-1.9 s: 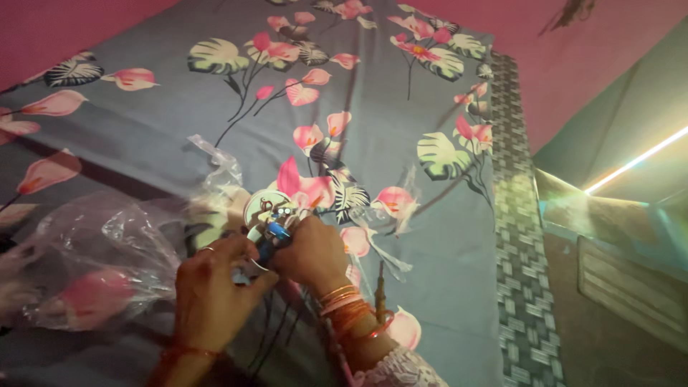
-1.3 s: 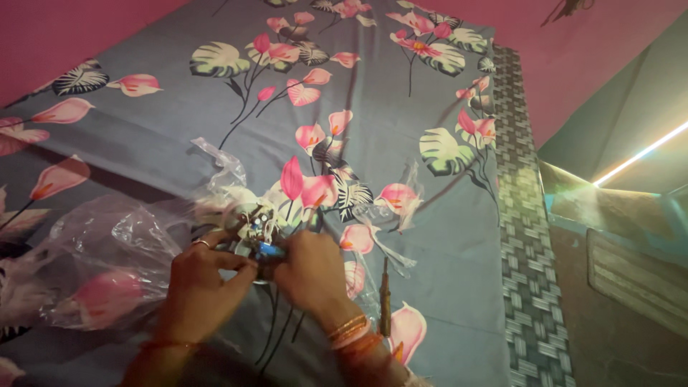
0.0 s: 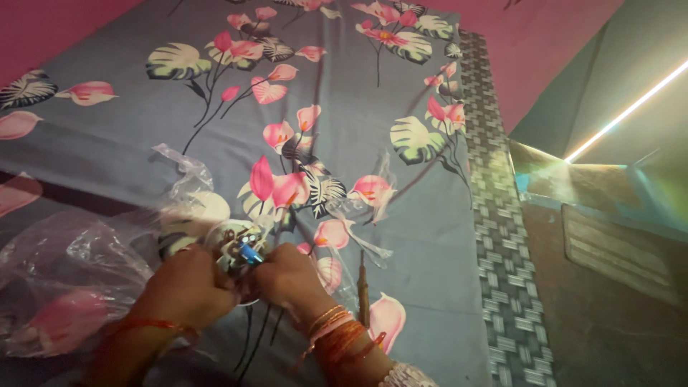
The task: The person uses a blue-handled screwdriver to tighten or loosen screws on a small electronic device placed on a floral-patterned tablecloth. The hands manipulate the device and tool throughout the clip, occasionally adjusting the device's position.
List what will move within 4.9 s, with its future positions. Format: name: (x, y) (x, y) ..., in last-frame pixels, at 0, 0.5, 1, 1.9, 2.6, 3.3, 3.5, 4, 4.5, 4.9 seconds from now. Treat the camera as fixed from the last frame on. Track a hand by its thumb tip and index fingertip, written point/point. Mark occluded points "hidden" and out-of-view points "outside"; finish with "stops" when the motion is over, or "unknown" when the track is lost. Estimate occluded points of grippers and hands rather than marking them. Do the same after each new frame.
blue-handled screwdriver: (252, 256) (241, 263) (230, 262) (234, 273) (228, 259) (234, 265) (239, 262) (234, 275) stops
opened white LED bulb body with circuit board: (235, 250) (231, 254) (221, 250) (227, 249) (228, 244) (236, 249) stops
left hand: (239, 295)/(223, 294) (220, 287)/(211, 283) (212, 260)/(205, 247) (203, 273)/(203, 245) (202, 286)/(200, 253) (206, 262)/(203, 245) (219, 278)/(221, 254) (219, 266)/(210, 263) (221, 270)/(216, 261) (222, 271)/(219, 267)
right hand: (245, 284)/(252, 282) (234, 293)/(246, 281) (217, 267)/(234, 275) (230, 284)/(227, 259) (216, 277)/(228, 268) (218, 287)/(239, 274) (222, 284)/(242, 272) (218, 288)/(238, 280) (211, 293)/(250, 287) (221, 288)/(257, 295)

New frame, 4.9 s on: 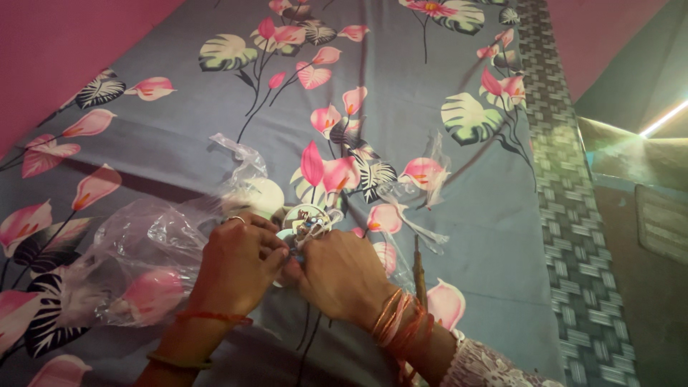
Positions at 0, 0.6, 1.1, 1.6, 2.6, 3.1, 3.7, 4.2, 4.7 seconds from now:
blue-handled screwdriver: (298, 258) (298, 256) (298, 259) (283, 285) (362, 226) (358, 218) (334, 230) (332, 198) (323, 219)
opened white LED bulb body with circuit board: (301, 232) (301, 233) (300, 233) (291, 233) (298, 241) (295, 241) (292, 241) (297, 247) (292, 243)
left hand: (285, 252)/(281, 247) (286, 250)/(283, 245) (273, 265)/(266, 241) (252, 256)/(253, 243) (284, 258)/(266, 247) (283, 255)/(269, 249) (279, 255)/(266, 247) (283, 262)/(277, 252) (283, 259)/(271, 251)
right hand: (286, 267)/(318, 275) (286, 261)/(315, 268) (282, 275)/(304, 264) (296, 297)/(283, 278) (318, 253)/(346, 241) (334, 228)/(348, 214) (308, 247)/(317, 234) (314, 216)/(310, 194) (314, 232)/(313, 215)

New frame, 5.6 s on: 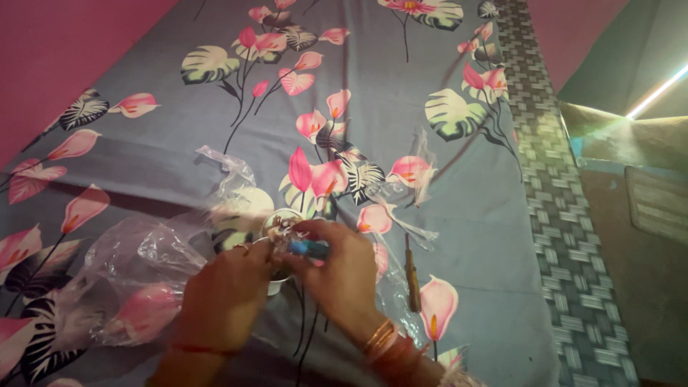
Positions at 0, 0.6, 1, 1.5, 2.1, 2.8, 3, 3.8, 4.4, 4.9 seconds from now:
blue-handled screwdriver: (308, 248) (312, 234) (306, 244) (319, 243) (315, 231) (303, 252) (297, 254) (291, 252) (278, 266) (290, 258)
left hand: (272, 262)/(263, 260) (277, 262)/(265, 262) (280, 264)/(266, 263) (279, 264)/(264, 263) (277, 264)/(265, 261) (278, 263)/(260, 263) (277, 264)/(265, 259) (274, 261)/(258, 264) (254, 262)/(263, 262) (276, 275)/(270, 265)
right hand: (282, 257)/(299, 231) (295, 239)/(307, 225) (307, 248)/(313, 235) (310, 249)/(327, 241) (306, 251)/(291, 237) (319, 249)/(292, 238) (298, 257)/(281, 242) (290, 259)/(279, 235) (282, 272)/(274, 259) (279, 275)/(292, 259)

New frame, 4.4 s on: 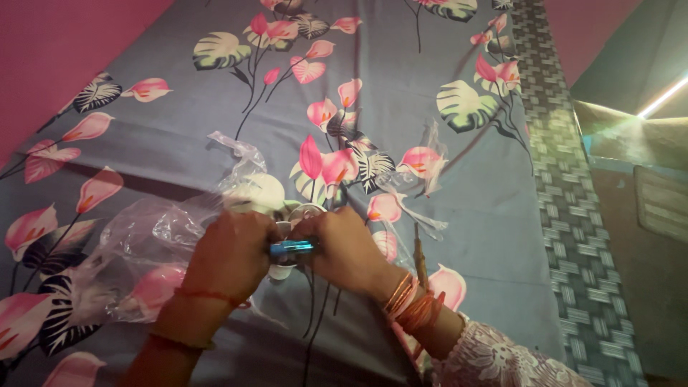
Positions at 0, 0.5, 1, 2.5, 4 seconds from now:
opened white LED bulb body with circuit board: (292, 235) (299, 236) (299, 235) (296, 233) (298, 222)
left hand: (268, 245)/(277, 245) (289, 258)/(283, 249) (294, 265)/(287, 251) (278, 257)/(283, 245) (292, 242)/(278, 240)
right hand: (295, 254)/(288, 242) (292, 258)/(304, 243) (290, 259)/(302, 248) (285, 259)/(298, 255) (305, 252)/(296, 241)

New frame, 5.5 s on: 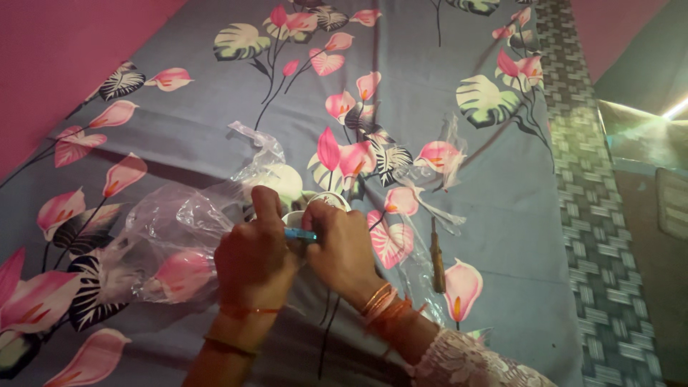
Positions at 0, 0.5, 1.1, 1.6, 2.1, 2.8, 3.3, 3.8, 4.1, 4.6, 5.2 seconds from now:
blue-handled screwdriver: (300, 234) (324, 229) (303, 237) (277, 247) (265, 256) (275, 259) (273, 261) (292, 250) (297, 245) (299, 241) (295, 236)
opened white LED bulb body with circuit board: (314, 218) (322, 225) (296, 227) (314, 214) (301, 222) (304, 227) (302, 229) (309, 230) (311, 230) (316, 227) (307, 225)
left hand: (296, 225)/(269, 207) (279, 224)/(256, 202) (294, 250)/(290, 214) (268, 243)/(276, 227) (257, 253)/(267, 240) (230, 233)/(228, 224) (269, 269)/(270, 253) (283, 279)/(272, 269) (281, 272)/(271, 259) (291, 252)/(286, 245) (285, 247)/(278, 242)
right hand: (315, 240)/(310, 229) (324, 233)/(334, 231) (304, 245)/(317, 235) (288, 244)/(287, 230) (285, 260)/(285, 245) (293, 261)/(289, 246) (294, 266)/(289, 253) (284, 265)/(300, 250) (292, 268)/(303, 255) (308, 254)/(298, 233) (305, 247)/(292, 233)

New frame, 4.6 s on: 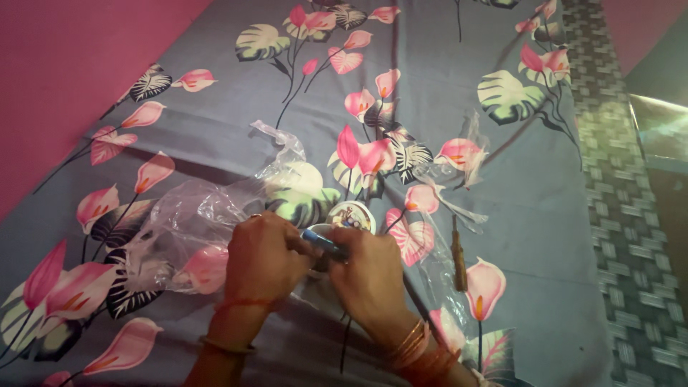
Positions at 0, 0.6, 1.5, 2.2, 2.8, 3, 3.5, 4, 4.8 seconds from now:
blue-handled screwdriver: (323, 243) (318, 238) (324, 234) (320, 236) (316, 238) (314, 239) (317, 236) (307, 241) (306, 241)
opened white LED bulb body with circuit board: (339, 229) (330, 228) (329, 227) (328, 227) (327, 228) stops
left hand: (315, 253)/(309, 247) (308, 249)/(301, 244) (310, 253)/(308, 245) (312, 259)/(306, 245) (311, 264)/(308, 243) (303, 266)/(301, 243) (303, 260)/(302, 245) (302, 263)/(295, 246) (293, 250)/(287, 239)
right hand: (331, 256)/(321, 235) (328, 249)/(315, 235) (326, 254)/(322, 242) (325, 256)/(317, 240) (310, 262)/(321, 247) (309, 262)/(318, 251) (312, 257)/(312, 240) (308, 257)/(308, 243) (327, 252)/(315, 241)

